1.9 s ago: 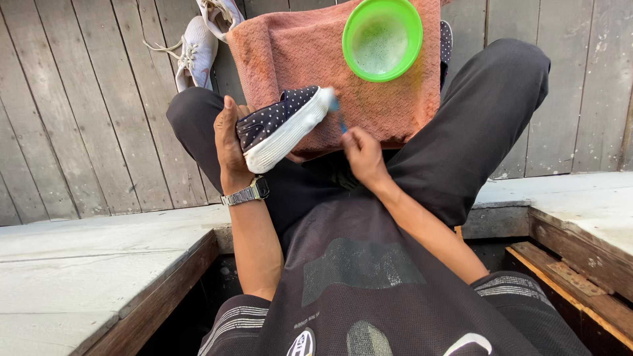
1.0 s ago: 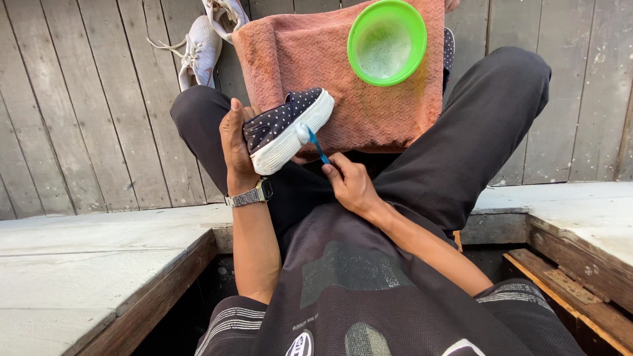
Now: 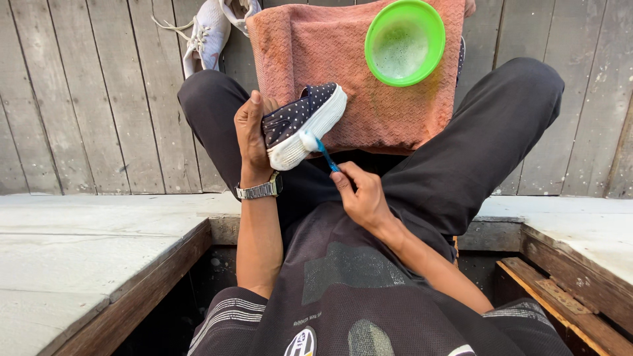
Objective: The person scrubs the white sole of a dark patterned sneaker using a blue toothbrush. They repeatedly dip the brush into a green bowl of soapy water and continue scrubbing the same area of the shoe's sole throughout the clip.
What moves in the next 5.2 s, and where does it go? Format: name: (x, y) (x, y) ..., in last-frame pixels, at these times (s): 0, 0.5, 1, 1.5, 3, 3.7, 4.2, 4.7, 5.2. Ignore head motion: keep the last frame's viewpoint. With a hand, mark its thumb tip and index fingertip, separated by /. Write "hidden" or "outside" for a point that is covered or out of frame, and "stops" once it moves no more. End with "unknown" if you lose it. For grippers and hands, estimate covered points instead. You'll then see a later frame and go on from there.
dark polka-dot sneaker with white sole: (302, 124) (301, 122) (299, 121) (299, 121) (319, 120) (321, 119) (320, 119) (318, 120) (308, 119)
blue toothbrush: (328, 159) (346, 137) (325, 163) (334, 150) (353, 167) (358, 164) (359, 163) (363, 146) (344, 150)
left hand: (256, 91)/(264, 126) (253, 90)/(261, 125) (250, 88)/(259, 123) (250, 89)/(260, 124) (288, 83)/(293, 112) (288, 82)/(296, 113) (287, 82)/(295, 113) (283, 83)/(291, 115) (267, 85)/(273, 118)
right hand: (335, 170)/(333, 178) (353, 150)/(349, 157) (331, 175)/(330, 184) (342, 166)/(340, 171) (361, 182)/(365, 174) (362, 177)/(369, 167) (366, 176)/(370, 169) (372, 161)/(371, 158) (352, 160)/(346, 166)

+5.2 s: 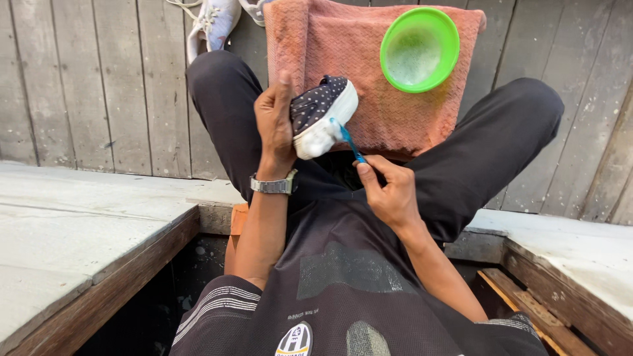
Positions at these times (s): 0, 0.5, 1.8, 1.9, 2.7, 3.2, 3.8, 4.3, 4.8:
dark polka-dot sneaker with white sole: (321, 115) (308, 113) (305, 112) (304, 112) (306, 111) (316, 115) (325, 113) (335, 109) (332, 109)
blue toothbrush: (354, 149) (358, 125) (363, 114) (359, 119) (368, 113) (355, 120) (353, 121) (338, 127) (348, 128)
left hand: (284, 75)/(286, 110) (261, 72)/(268, 110) (259, 75)/(256, 110) (258, 75)/(258, 108) (244, 76)/(259, 110) (265, 86)/(280, 115) (264, 90)/(281, 125) (281, 79)/(302, 117) (278, 80)/(296, 121)
right hand: (362, 160)/(354, 165) (363, 140)/(360, 144) (366, 131)/(367, 145) (363, 135)/(363, 146) (371, 129)/(363, 136) (358, 137)/(347, 143) (352, 138)/(340, 144) (338, 148)/(328, 157) (350, 148)/(337, 160)

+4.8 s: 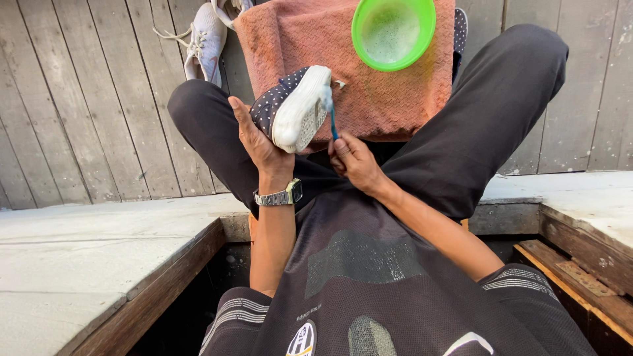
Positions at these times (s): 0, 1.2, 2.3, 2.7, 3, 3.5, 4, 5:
dark polka-dot sneaker with white sole: (293, 108) (312, 104) (311, 107) (307, 106) (304, 103) (316, 96) (318, 103) (302, 107)
blue toothbrush: (332, 121) (357, 151) (355, 134) (347, 147) (345, 135) (349, 136) (357, 132) (350, 124)
left hand: (232, 92)/(260, 126) (266, 83)/(283, 108) (269, 84)/(279, 113) (258, 85)/(277, 112) (255, 76)/(283, 103) (278, 74)/(299, 96) (285, 71)/(304, 96) (263, 84)/(276, 106)
right hand: (337, 140)/(328, 154) (374, 155)/(373, 145) (372, 147)/(373, 138) (360, 156)/(360, 146) (360, 147)/(361, 137) (365, 148)/(366, 136) (368, 145)/(370, 135) (363, 138)/(366, 131)

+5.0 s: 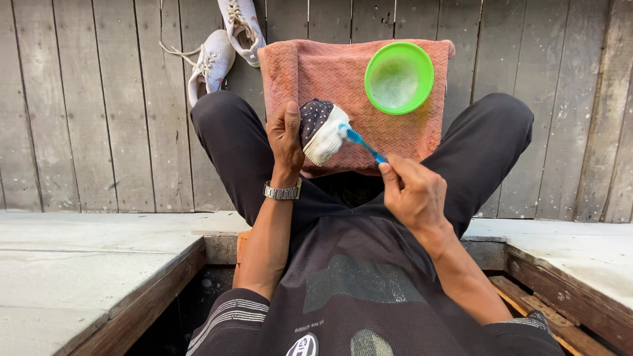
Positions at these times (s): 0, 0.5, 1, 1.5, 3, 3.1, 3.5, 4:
dark polka-dot sneaker with white sole: (322, 130) (320, 131) (315, 130) (310, 129) (305, 134) stops
blue toothbrush: (370, 149) (360, 156) (362, 156) (357, 144) (351, 143) (356, 137) stops
left hand: (291, 104)/(298, 126) (290, 106)/(294, 127) (271, 105)/(288, 128) (250, 104)/(281, 126) (257, 109)/(272, 128) stops
right hand: (381, 163)/(383, 157) (370, 171)/(363, 169) (372, 168)/(363, 170) (367, 158)/(359, 159) (358, 155)/(353, 161) (362, 151)/(357, 157) stops

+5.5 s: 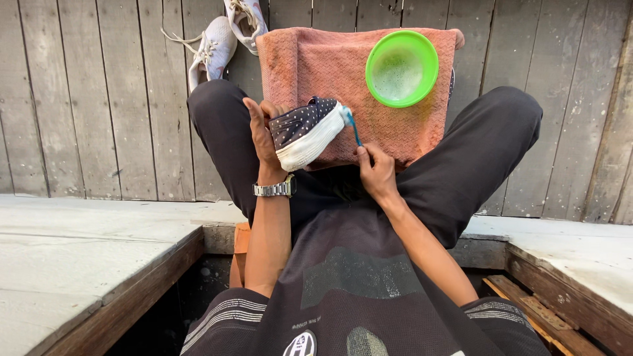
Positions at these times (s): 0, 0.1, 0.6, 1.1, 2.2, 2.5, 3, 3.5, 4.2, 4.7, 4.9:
blue toothbrush: (356, 133) (353, 135) (350, 136) (356, 133) (345, 144) (346, 142) (353, 136) (340, 149) (343, 149) (349, 143) (338, 156)
left hand: (246, 104)/(274, 126) (245, 104)/(273, 128) (252, 100)/(269, 126) (257, 100)/(270, 126) stops
right hand: (361, 147)/(355, 152) (359, 150)/(354, 154) (355, 151)/(348, 156) (361, 148)/(353, 154) (352, 157)/(345, 160) (353, 157)/(347, 158) (358, 152)/(351, 154) (347, 163)/(338, 168) (348, 163)/(340, 166) (356, 161)/(348, 164) (345, 170)/(336, 173)

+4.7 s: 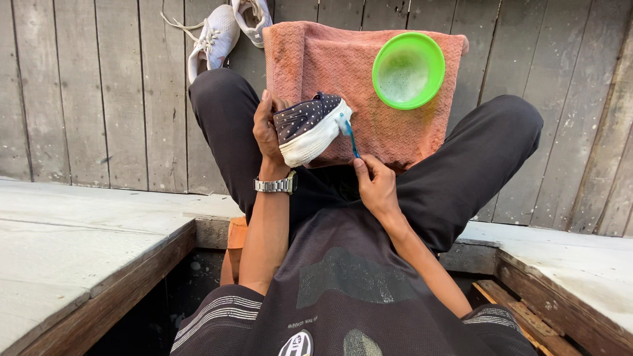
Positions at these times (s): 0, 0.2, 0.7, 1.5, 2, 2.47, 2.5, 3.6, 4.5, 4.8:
blue toothbrush: (353, 142) (342, 155) (359, 136) (362, 128) (354, 137) (363, 132) (361, 133) (346, 143) (356, 138) (355, 140)
right hand: (360, 160)/(351, 163) (348, 169)/(339, 171) (366, 153)/(359, 154) (365, 147)/(358, 148) (357, 152)/(351, 152) (365, 149)/(358, 150) (366, 149)/(359, 150) (353, 161)/(346, 162) (362, 156)/(355, 160) (360, 158)/(352, 160)

